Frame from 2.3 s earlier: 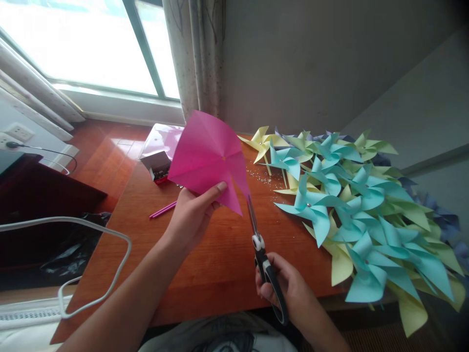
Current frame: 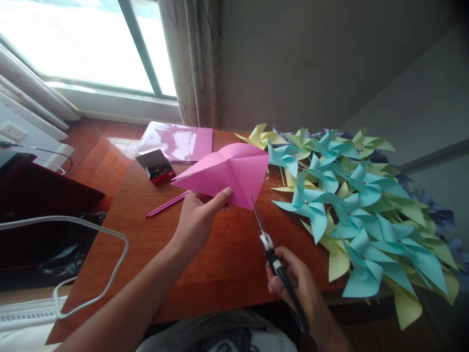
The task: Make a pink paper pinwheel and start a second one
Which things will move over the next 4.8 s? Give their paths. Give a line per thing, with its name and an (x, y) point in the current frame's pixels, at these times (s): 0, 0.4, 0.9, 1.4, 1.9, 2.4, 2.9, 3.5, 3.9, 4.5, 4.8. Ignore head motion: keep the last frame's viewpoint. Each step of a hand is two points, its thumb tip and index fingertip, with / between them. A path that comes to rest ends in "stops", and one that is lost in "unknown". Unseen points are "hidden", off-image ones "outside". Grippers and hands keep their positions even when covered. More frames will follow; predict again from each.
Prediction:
pink square paper sheet: (230, 172) (235, 176) (235, 177) (235, 178) (235, 180) (235, 178) (234, 179) (234, 178) (234, 179) (234, 180) (233, 188)
black and white scissors: (267, 244) (264, 240) stops
right hand: (270, 276)/(270, 270) (268, 272)/(267, 268) (265, 267)/(265, 266) (265, 268)/(264, 265) (265, 268)/(262, 262) (264, 268)/(263, 265) (261, 267)/(264, 268) (260, 267)/(264, 267) (260, 267)/(265, 268) (261, 268)/(267, 270) (267, 271)/(266, 269)

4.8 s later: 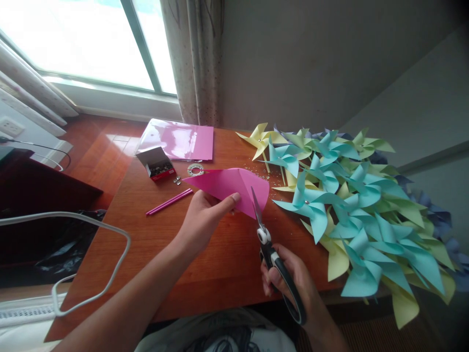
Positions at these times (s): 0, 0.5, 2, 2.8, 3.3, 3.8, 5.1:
pink square paper sheet: (234, 187) (245, 187) (244, 185) (247, 188) (247, 188) (247, 186) (248, 182)
left hand: (241, 195)/(236, 196) (251, 204)/(244, 201) (248, 208)/(244, 207) (251, 204)/(244, 205) (254, 207)/(246, 205) stops
right hand: (268, 270)/(266, 268) (269, 265)/(266, 266) (267, 264)/(264, 265) (264, 262)/(262, 261) stops

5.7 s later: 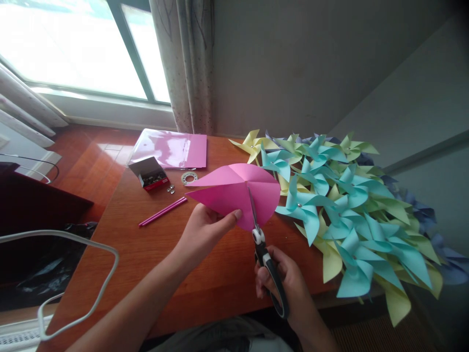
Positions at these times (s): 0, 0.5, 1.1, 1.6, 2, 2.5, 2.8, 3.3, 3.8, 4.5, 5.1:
pink square paper sheet: (240, 191) (242, 193) (238, 194) (221, 190) (242, 232) (259, 192) (250, 199) (229, 181) (218, 177) (226, 182) (226, 183)
black and white scissors: (259, 239) (260, 240) (258, 240) (288, 232) (306, 202) (323, 204) (306, 207) (293, 225) (264, 251) (258, 246) (258, 246)
left hand: (245, 212)/(240, 210) (247, 215)/(239, 211) (244, 216)/(238, 208) (211, 197)/(213, 188) (222, 234)/(232, 205) (215, 196)/(246, 198) (255, 223)/(252, 220) (235, 204)/(231, 208) (229, 200)/(227, 207) (235, 205)/(231, 211) (237, 206)/(231, 211)
right hand: (256, 268)/(260, 269) (258, 270)/(260, 268) (257, 273)/(259, 270) (282, 263)/(276, 256) (290, 230)/(288, 221) (288, 214)/(295, 214) (274, 216)/(285, 215) (282, 254)/(282, 254) (266, 283)/(265, 275) (262, 279)/(258, 271) (260, 278)/(259, 271)

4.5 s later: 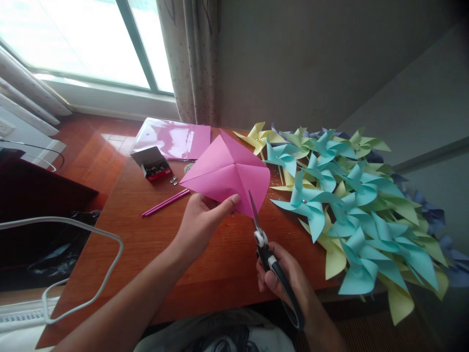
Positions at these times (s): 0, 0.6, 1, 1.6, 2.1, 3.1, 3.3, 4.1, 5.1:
left hand: (240, 197)/(235, 204) (241, 199)/(235, 204) (241, 198)/(236, 202) (241, 198)/(236, 203) (240, 198)/(235, 204) (247, 203)/(243, 206) (247, 204)/(245, 204) (247, 204)/(243, 203) (249, 205)/(241, 207)
right hand: (265, 273)/(261, 265) (264, 272)/(261, 265) (261, 272)/(262, 268) (261, 272)/(264, 268) (261, 271)/(265, 269) (262, 270)/(263, 267) (260, 270)/(262, 266) (256, 269)/(261, 267) (253, 268)/(260, 265)

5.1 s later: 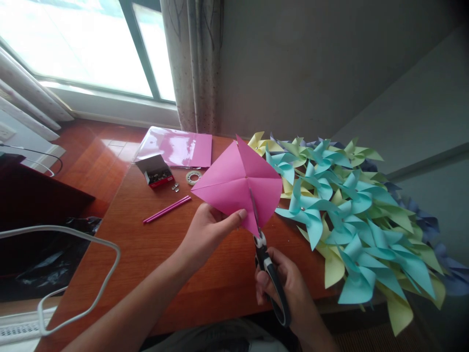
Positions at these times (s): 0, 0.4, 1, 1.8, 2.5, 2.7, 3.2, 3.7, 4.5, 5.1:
pink square paper sheet: (241, 185) (242, 186) (241, 186) (242, 185) (241, 187) (242, 186) (223, 190) (228, 187) (256, 204) (256, 201)
black and white scissors: (261, 242) (261, 242) (260, 242) (261, 242) (261, 241) (261, 241) (254, 252) (294, 231) (322, 207) (308, 211)
left hand: (251, 213)/(243, 215) (252, 213)/(244, 216) (252, 213)/(244, 217) (253, 214)/(247, 216) (253, 214)/(247, 216) (253, 216)/(247, 215) (230, 197)/(227, 199) (229, 203)/(228, 192) (198, 176)/(242, 193) (257, 216)/(251, 218)
right hand: (254, 275)/(261, 272) (256, 273)/(259, 269) (254, 273)/(259, 269) (256, 268)/(258, 268) (256, 266)/(257, 269) (256, 267)/(258, 268) (247, 302)/(259, 280) (287, 256)/(282, 256) (287, 217)/(296, 216) (277, 219)/(289, 221)

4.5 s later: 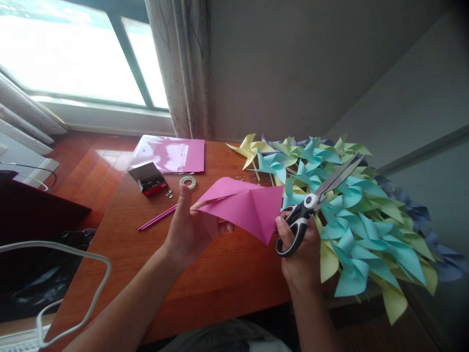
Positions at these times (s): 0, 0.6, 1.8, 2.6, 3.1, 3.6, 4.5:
pink square paper sheet: (245, 205) (246, 202) (231, 187) stops
black and white scissors: (309, 203) (296, 209) (254, 248) stops
left hand: (186, 182)/(232, 195) (247, 216)/(241, 219) (229, 206)/(224, 208) stops
right hand: (277, 216)/(286, 214) (267, 219)/(279, 220) (255, 279)/(254, 271) (255, 277)/(254, 271) (255, 277)/(254, 272) (253, 276)/(255, 273) (252, 279)/(257, 275)

